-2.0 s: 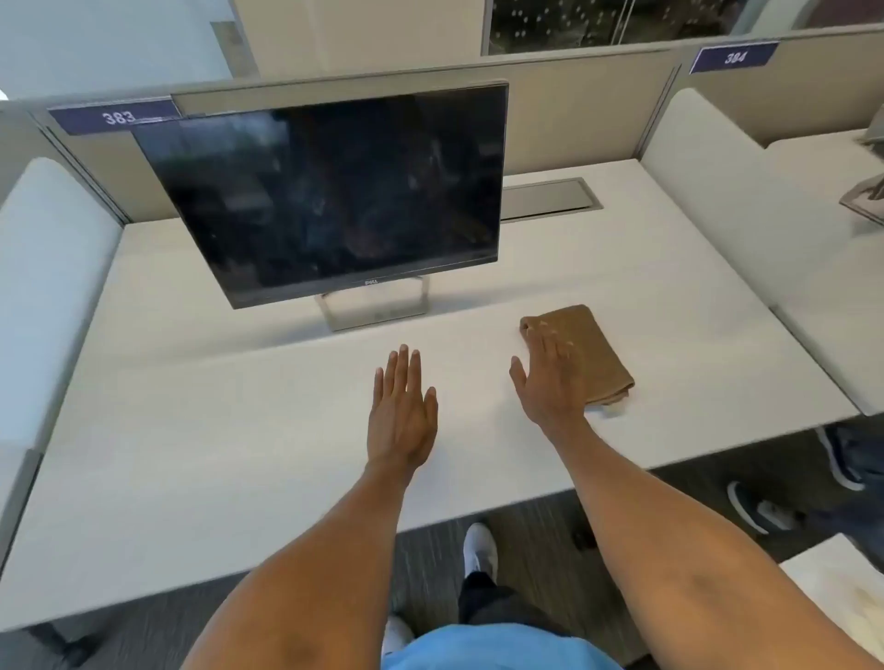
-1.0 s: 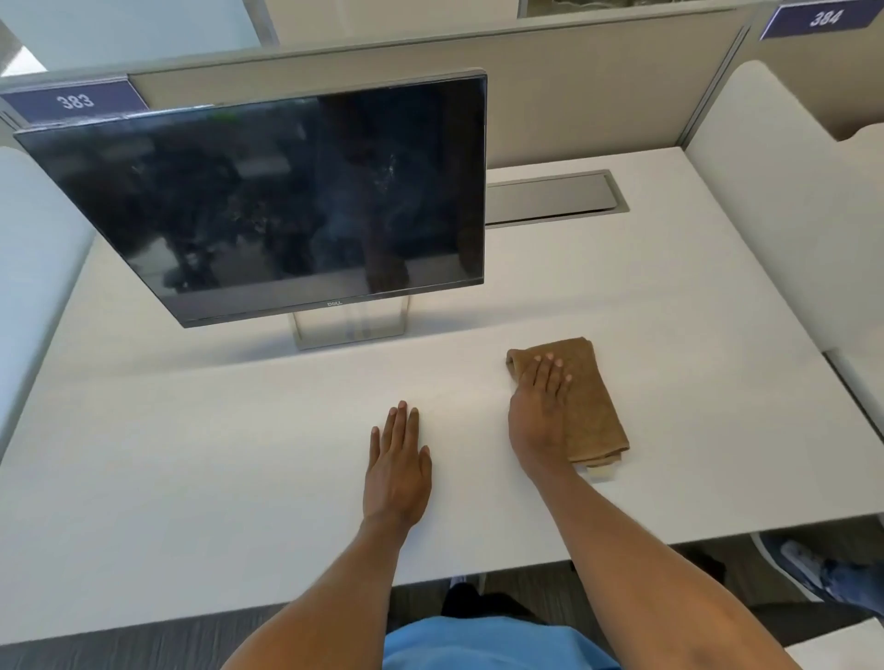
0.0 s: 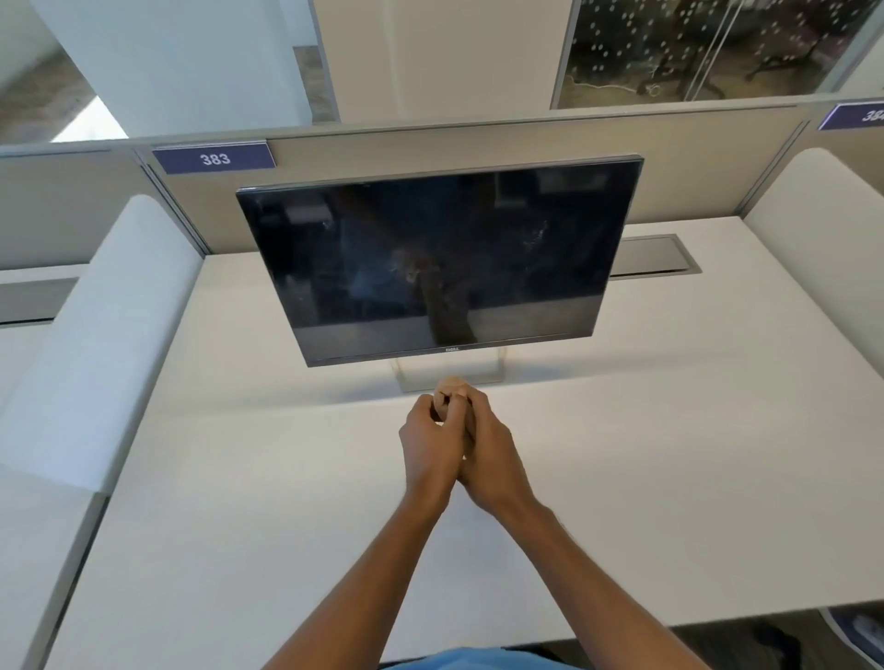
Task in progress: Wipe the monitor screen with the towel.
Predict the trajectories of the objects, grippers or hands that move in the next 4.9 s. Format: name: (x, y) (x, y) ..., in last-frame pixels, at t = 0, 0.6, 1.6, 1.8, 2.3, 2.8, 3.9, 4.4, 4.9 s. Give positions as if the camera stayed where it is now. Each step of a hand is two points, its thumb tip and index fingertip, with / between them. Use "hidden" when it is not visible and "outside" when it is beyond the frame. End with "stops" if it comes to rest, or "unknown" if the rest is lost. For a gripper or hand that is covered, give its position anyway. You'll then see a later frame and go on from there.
brown towel: (456, 414) (448, 375) (579, 200) (576, 206) (515, 258) (558, 248) (563, 290) (548, 239) (544, 248)
left hand: (453, 396)/(461, 417) (422, 323)/(436, 350) (438, 191)/(431, 155) (437, 184)/(439, 160) (426, 183)/(439, 160) (424, 184)/(439, 160) (424, 188)/(438, 160) (428, 187)/(440, 158) (434, 187)/(438, 158)
right hand: (457, 416)/(443, 407) (465, 362)/(460, 367) (524, 212)/(592, 168) (519, 215)/(579, 173) (466, 301)/(474, 243) (523, 275)/(531, 217) (540, 309)/(518, 279) (495, 276)/(495, 222) (513, 267)/(505, 222)

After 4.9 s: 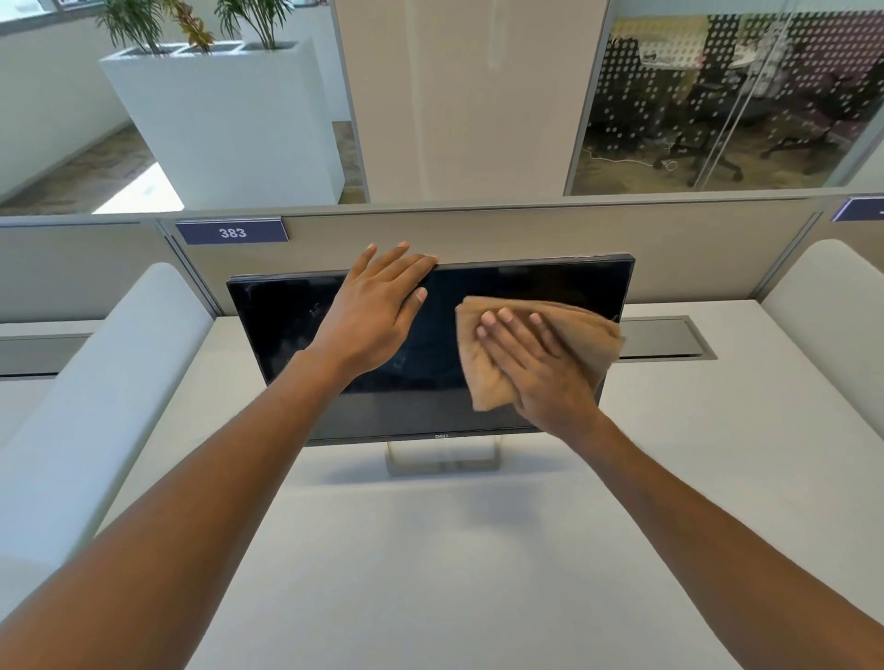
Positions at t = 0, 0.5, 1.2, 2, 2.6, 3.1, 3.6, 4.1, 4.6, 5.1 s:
brown towel: (532, 349) (560, 324) (420, 365) (506, 349) (493, 337) (425, 414) (536, 436) (584, 419) (607, 315) (490, 418)
left hand: (419, 285)/(428, 255) (357, 297)/(355, 251) (301, 297)/(309, 263) stops
right hand: (504, 361)/(494, 318) (510, 335)/(540, 283) (374, 399)/(358, 348) (477, 363)/(472, 321) (444, 369)/(443, 313) (397, 437)/(366, 405) (513, 454)/(486, 427) (569, 432)/(545, 401) (552, 337)/(565, 287) (460, 442)/(431, 410)

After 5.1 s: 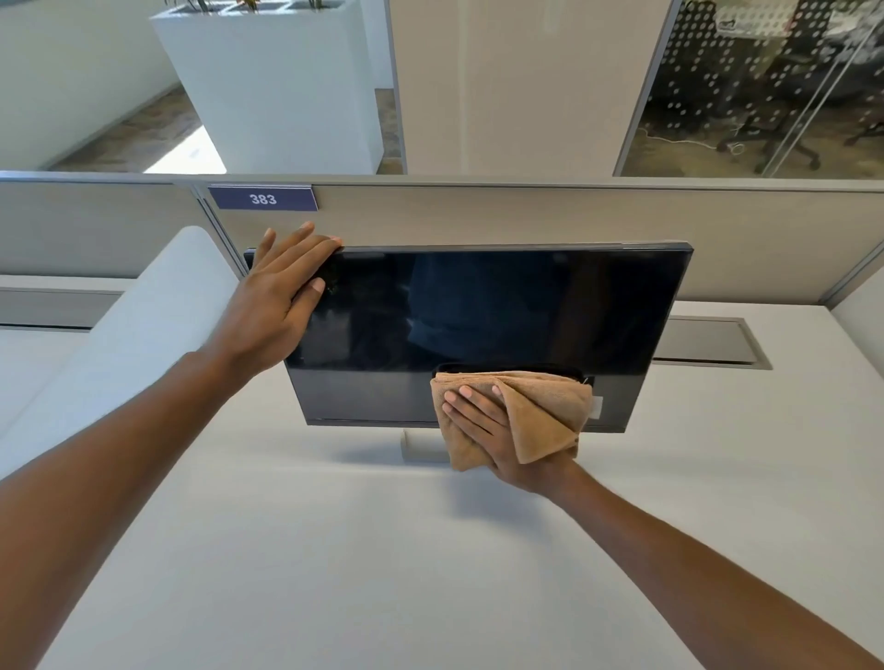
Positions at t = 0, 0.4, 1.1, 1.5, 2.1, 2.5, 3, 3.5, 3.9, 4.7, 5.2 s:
brown towel: (511, 414) (523, 336) (481, 324) (422, 319) (437, 320) (350, 321) (362, 362) (405, 318) (315, 310) (391, 394) (373, 396)
left hand: (314, 276)/(333, 240) (315, 274)/(333, 236) (314, 272)/(330, 236) (311, 271)/(325, 230) (246, 267)/(260, 234) (241, 265)/(259, 235) (241, 266)/(260, 234) (236, 270)/(261, 237) (218, 258)/(263, 240) (236, 265)/(254, 230) (236, 264)/(255, 235)
right hand: (477, 435)/(449, 400) (472, 355)/(467, 306) (415, 331)/(446, 271) (378, 339)/(388, 280) (378, 326)/(410, 270) (296, 350)/(296, 289) (328, 386)/(300, 338) (354, 325)/(376, 267) (263, 332)/(264, 268) (376, 404)/(336, 369) (346, 415)/(314, 374)

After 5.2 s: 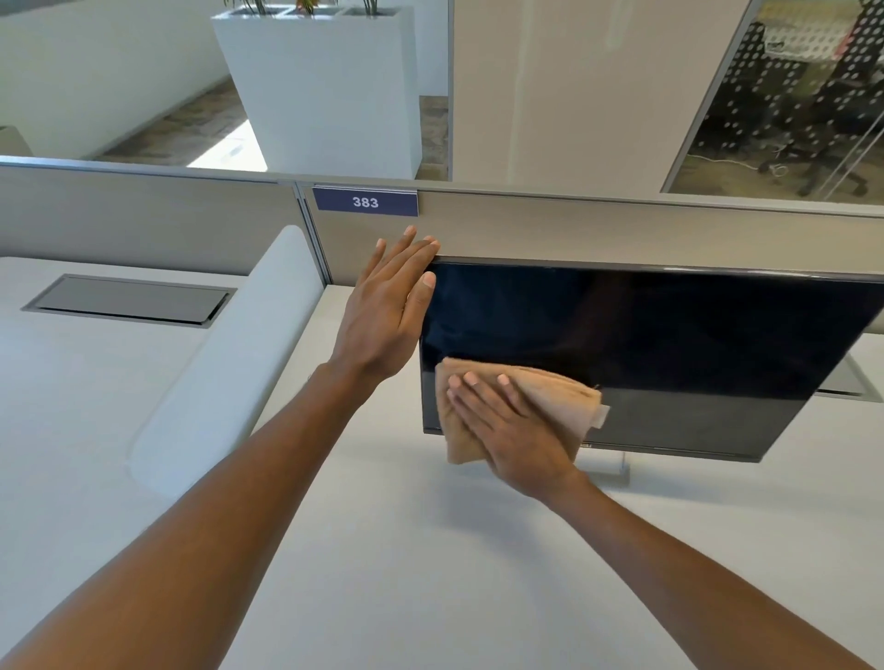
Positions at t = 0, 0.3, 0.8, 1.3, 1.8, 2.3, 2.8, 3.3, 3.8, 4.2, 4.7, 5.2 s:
brown towel: (514, 409) (480, 435) (615, 454) (764, 311) (569, 300) (645, 300) (656, 306) (764, 311) (812, 315) (635, 301) (826, 314) (663, 310)
left hand: (419, 270)/(429, 241) (415, 271)/(426, 242) (412, 277)/(428, 242) (428, 278)/(431, 240) (437, 278)/(445, 246) (435, 273)/(441, 244) (482, 285)/(468, 244) (515, 287)/(512, 252) (520, 288)/(518, 250) (514, 288)/(515, 248) (516, 283)/(515, 247) (518, 285)/(522, 239)
right hand: (479, 427)/(457, 384) (455, 452)/(419, 425) (592, 456)/(560, 430) (736, 293)/(802, 252) (499, 293)/(532, 235) (581, 305)/(621, 239) (579, 304)/(625, 237) (693, 321)/(742, 248) (722, 314)/(780, 249) (561, 313)/(598, 239) (742, 314)/(798, 248) (592, 314)/(637, 243)

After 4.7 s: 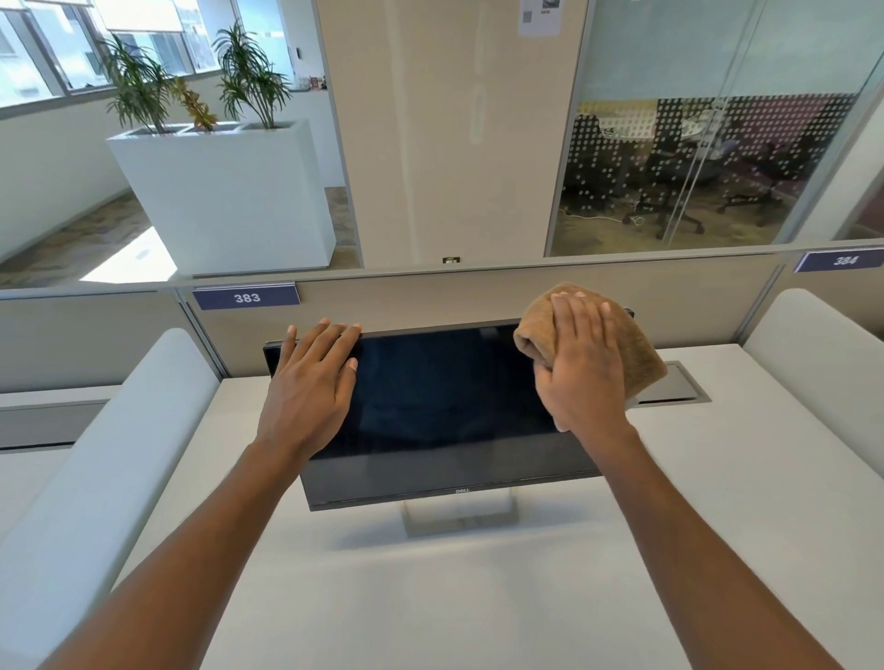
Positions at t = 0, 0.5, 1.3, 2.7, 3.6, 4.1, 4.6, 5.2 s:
brown towel: (590, 345) (472, 362) (437, 366) (308, 377) (283, 381) (266, 375) (260, 391) (284, 465)
left hand: (349, 358)/(351, 327) (349, 360)/(352, 320) (280, 369)/(288, 331) (332, 343)/(313, 312) (329, 368)/(280, 327) (265, 374)/(248, 334) (244, 367)/(247, 352) (277, 468)/(289, 467)
right hand: (538, 354)/(560, 299) (417, 374)/(441, 312) (381, 375)/(408, 316) (358, 345)/(356, 312) (358, 361)/(316, 335) (338, 365)/(304, 336) (313, 369)/(303, 329) (318, 370)/(302, 325)

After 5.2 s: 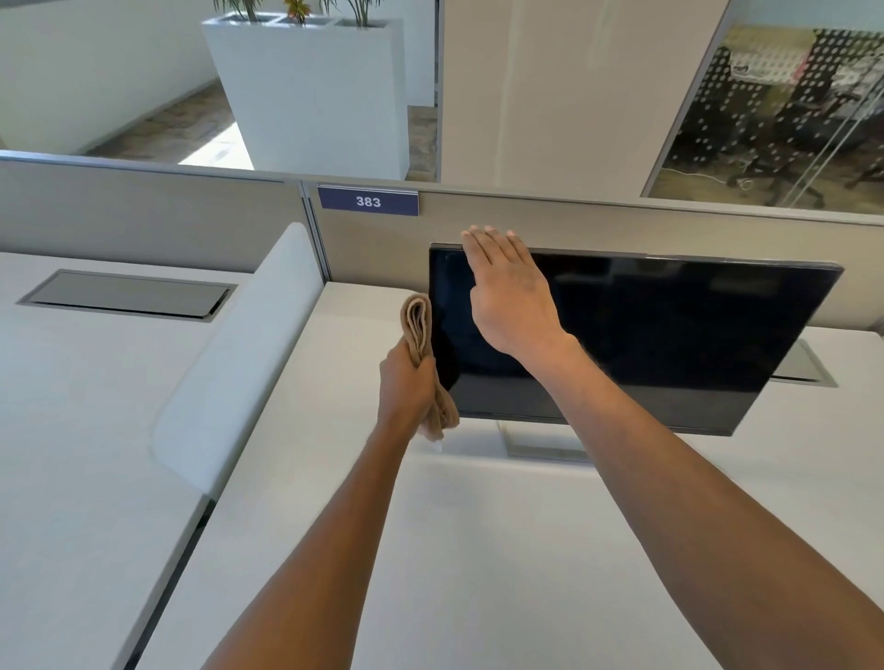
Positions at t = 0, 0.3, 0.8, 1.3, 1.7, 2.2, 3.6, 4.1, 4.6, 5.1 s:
brown towel: (425, 366) (426, 383) (422, 324) (429, 420) (438, 297) (447, 419) (441, 341) (453, 269) (571, 270) (793, 242)
left hand: (420, 368)/(430, 369) (419, 379)/(432, 377) (421, 327)/(435, 320) (423, 422)/(436, 413) (436, 308)/(435, 259) (449, 425)/(428, 372) (455, 328)/(438, 277) (489, 249)/(447, 206) (598, 274)/(585, 211) (589, 251)/(562, 221)
right hand: (484, 277)/(473, 229) (476, 283)/(473, 231) (471, 289)/(472, 238) (473, 287)/(472, 242) (475, 288)/(473, 239) (480, 288)/(473, 241) (478, 285)/(471, 238) (472, 233)/(461, 243) (623, 222)/(608, 207) (815, 208)/(835, 192)

